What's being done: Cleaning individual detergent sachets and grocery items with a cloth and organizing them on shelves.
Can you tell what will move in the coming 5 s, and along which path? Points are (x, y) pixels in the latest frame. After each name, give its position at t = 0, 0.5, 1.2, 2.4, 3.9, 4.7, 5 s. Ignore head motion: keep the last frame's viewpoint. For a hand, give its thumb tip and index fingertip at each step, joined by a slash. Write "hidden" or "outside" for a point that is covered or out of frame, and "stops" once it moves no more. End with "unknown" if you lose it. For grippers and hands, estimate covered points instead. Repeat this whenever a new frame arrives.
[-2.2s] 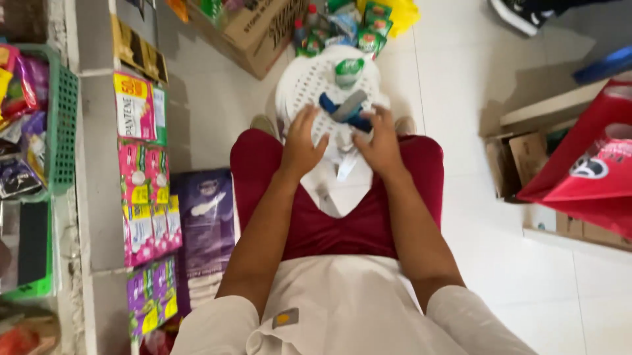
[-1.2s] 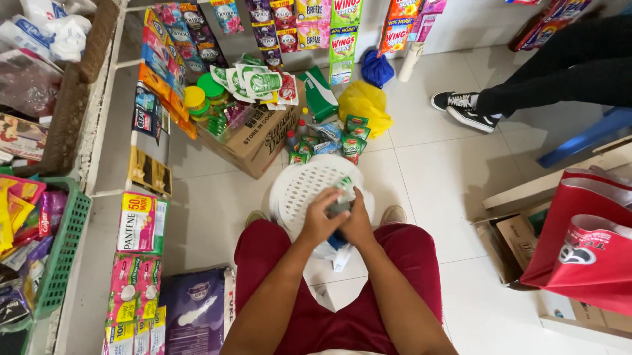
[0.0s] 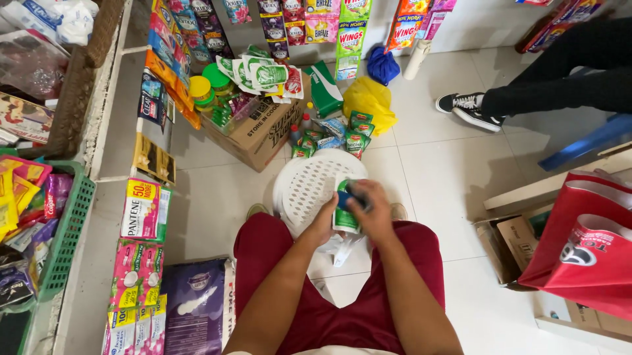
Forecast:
green and white Silver Swan pouch: (347, 206) (336, 190) (327, 186) (343, 205) (321, 180) (326, 187) (357, 213)
blue and gray cloth: (353, 199) (332, 209) (327, 197) (354, 188) (327, 199) (328, 204) (347, 221)
left hand: (334, 189)/(347, 201) (325, 189)/(335, 189) (322, 183)/(333, 185) (336, 194)/(352, 203) (307, 178)/(327, 181) (310, 186)/(329, 189) (337, 198)/(351, 200)
right hand: (351, 199)/(352, 187) (336, 212)/(327, 193) (328, 211)/(324, 193) (349, 196)/(355, 178) (331, 218)/(323, 199) (330, 222)/(326, 204) (355, 201)/(347, 195)

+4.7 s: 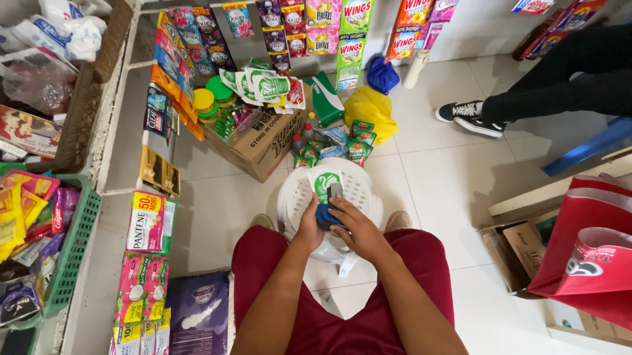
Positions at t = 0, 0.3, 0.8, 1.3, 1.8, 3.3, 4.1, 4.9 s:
green and white Silver Swan pouch: (327, 192) (357, 218) (343, 208) (330, 196) (336, 196) (358, 227) (329, 194) (330, 201)
blue and gray cloth: (329, 210) (347, 227) (341, 217) (326, 214) (332, 211) (363, 204) (333, 215) (349, 207)
left hand: (311, 192)/(330, 196) (338, 205)/(352, 206) (334, 199)/(346, 202) (310, 188)/(333, 198) (320, 189)/(338, 199) (349, 228)/(351, 213) (331, 203)/(326, 188) (326, 203)/(326, 193)
right hand: (331, 228)/(327, 210) (356, 207)/(348, 201) (341, 223)/(341, 198) (327, 228)/(326, 217) (335, 221)/(335, 212) (373, 203)/(379, 198) (338, 230)/(332, 217) (343, 218)/(352, 210)

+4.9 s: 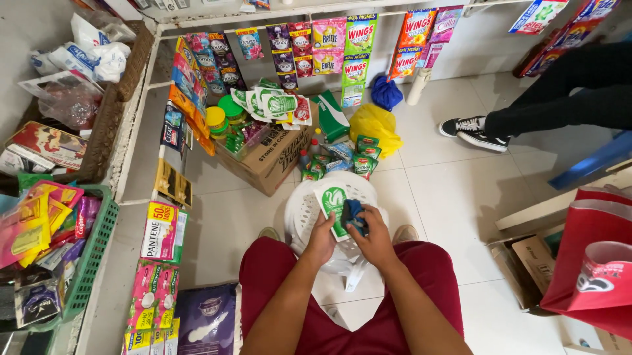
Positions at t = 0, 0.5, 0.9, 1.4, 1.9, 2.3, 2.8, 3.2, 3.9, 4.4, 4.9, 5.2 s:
green and white Silver Swan pouch: (336, 210) (346, 215) (345, 214) (349, 217) (351, 210) (351, 212) (352, 213) (349, 215) (329, 204) (347, 215) (338, 211) (343, 208)
blue and gray cloth: (354, 215) (373, 212) (341, 223) (362, 218) (346, 226) (350, 232) (358, 235) (366, 230) (332, 222) (344, 228) (344, 223) (339, 225)
left hand: (332, 212)/(332, 203) (342, 215)/(344, 210) (325, 206)/(339, 208) (347, 220)/(349, 209) (351, 224)/(350, 218) (355, 226)/(351, 215) (355, 226)/(351, 213) (342, 212)/(348, 208) (314, 203)/(328, 201) (341, 217)/(346, 215) (324, 209)/(340, 210) (327, 211)/(340, 209)
right hand: (348, 226)/(357, 218) (362, 214)/(373, 210) (341, 239)/(344, 227) (356, 222)/(362, 215) (346, 241)/(347, 215) (341, 241)/(348, 222) (341, 239)/(350, 233) (352, 224)/(363, 228) (330, 248)/(325, 233) (341, 230)/(341, 221) (342, 237)/(345, 222) (342, 238)/(338, 223)

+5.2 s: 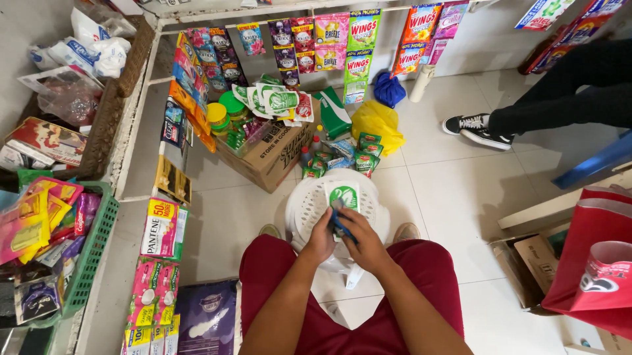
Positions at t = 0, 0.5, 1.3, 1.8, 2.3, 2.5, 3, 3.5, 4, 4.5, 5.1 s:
green and white Silver Swan pouch: (343, 204) (329, 200) (348, 210) (333, 199) (328, 201) (318, 201) (323, 197) (329, 199) (327, 200) (354, 209) (334, 196)
blue and gray cloth: (340, 221) (337, 223) (347, 222) (340, 223) (335, 224) (332, 228) (345, 223) (348, 226) (349, 226) (357, 222) (335, 221)
left hand: (327, 207)/(340, 205) (318, 202)/(334, 198) (335, 208)/(347, 204) (323, 202)/(335, 197) (313, 200)/(328, 194) (304, 198)/(318, 190) (306, 201)/(323, 190) (311, 203)/(330, 196) (316, 203)/(323, 191) (351, 231)/(351, 207) (316, 197)/(335, 198)
right hand: (342, 234)/(338, 219) (336, 239)/(335, 221) (345, 229)/(346, 209) (339, 237)/(340, 215) (337, 237)/(337, 222) (334, 239)/(335, 228) (344, 234)/(346, 213) (345, 233)/(348, 218) (346, 231)/(348, 221) (355, 223)/(358, 209) (338, 236)/(336, 214)

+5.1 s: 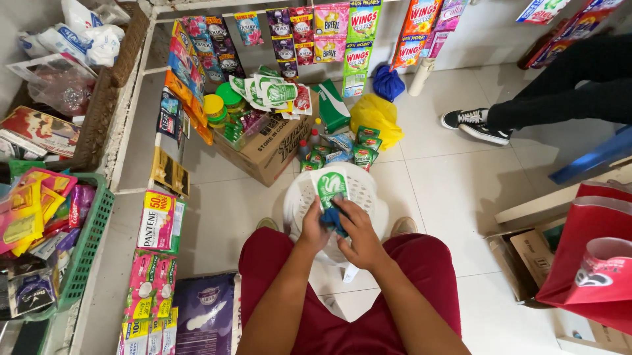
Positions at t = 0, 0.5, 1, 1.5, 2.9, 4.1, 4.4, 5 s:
green and white Silver Swan pouch: (332, 193) (355, 213) (350, 213) (339, 200) (358, 216) (326, 193) (331, 196) (347, 207)
blue and gray cloth: (333, 218) (358, 210) (356, 208) (338, 224) (381, 217) (332, 231) (337, 235) (356, 220)
left hand: (314, 195)/(334, 195) (344, 210)/(351, 204) (347, 209)/(351, 201) (332, 200)/(336, 195) (366, 241)/(343, 197) (312, 193)/(340, 192) (317, 194)/(342, 192) (329, 207)/(347, 204)
right hand: (337, 233)/(334, 212) (355, 220)/(357, 200) (351, 217)/(355, 199) (335, 232)/(339, 209) (371, 211)/(379, 218) (329, 239)/(332, 213) (336, 233)/(334, 216) (357, 222)/(361, 201)

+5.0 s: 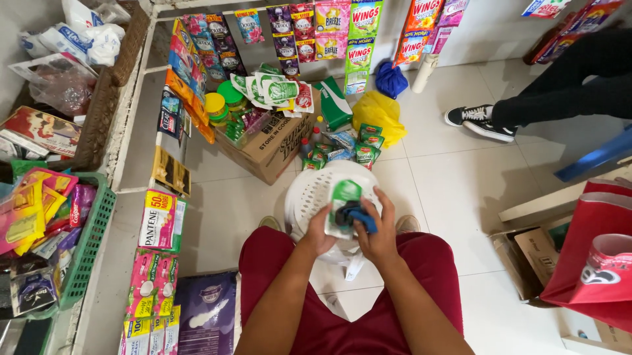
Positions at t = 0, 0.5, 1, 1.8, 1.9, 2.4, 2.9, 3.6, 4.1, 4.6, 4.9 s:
green and white Silver Swan pouch: (346, 203) (327, 189) (339, 201) (332, 197) (335, 196) (347, 211) (348, 208) (341, 205) (316, 191) (325, 192) (334, 197)
blue and gray cloth: (354, 216) (332, 213) (341, 207) (333, 206) (334, 207) (348, 200) (353, 192) (344, 203) (324, 218) (330, 224) (346, 215)
left hand: (328, 203)/(346, 201) (310, 191)/(333, 193) (326, 202)/(337, 201) (320, 191)/(335, 190) (322, 191)/(338, 191) (333, 204)/(346, 201) (337, 203)/(349, 203) (327, 200)/(342, 201) (303, 183)/(328, 192) (309, 186)/(334, 188) (323, 198)/(337, 194)
right hand: (355, 218)/(359, 197) (332, 229)/(331, 208) (354, 219)/(346, 201) (337, 227)/(327, 217) (337, 227)/(328, 218) (350, 218)/(343, 210) (349, 217)/(343, 204) (336, 223)/(343, 196) (328, 236)/(321, 219) (333, 232)/(331, 225) (346, 221)/(350, 207)

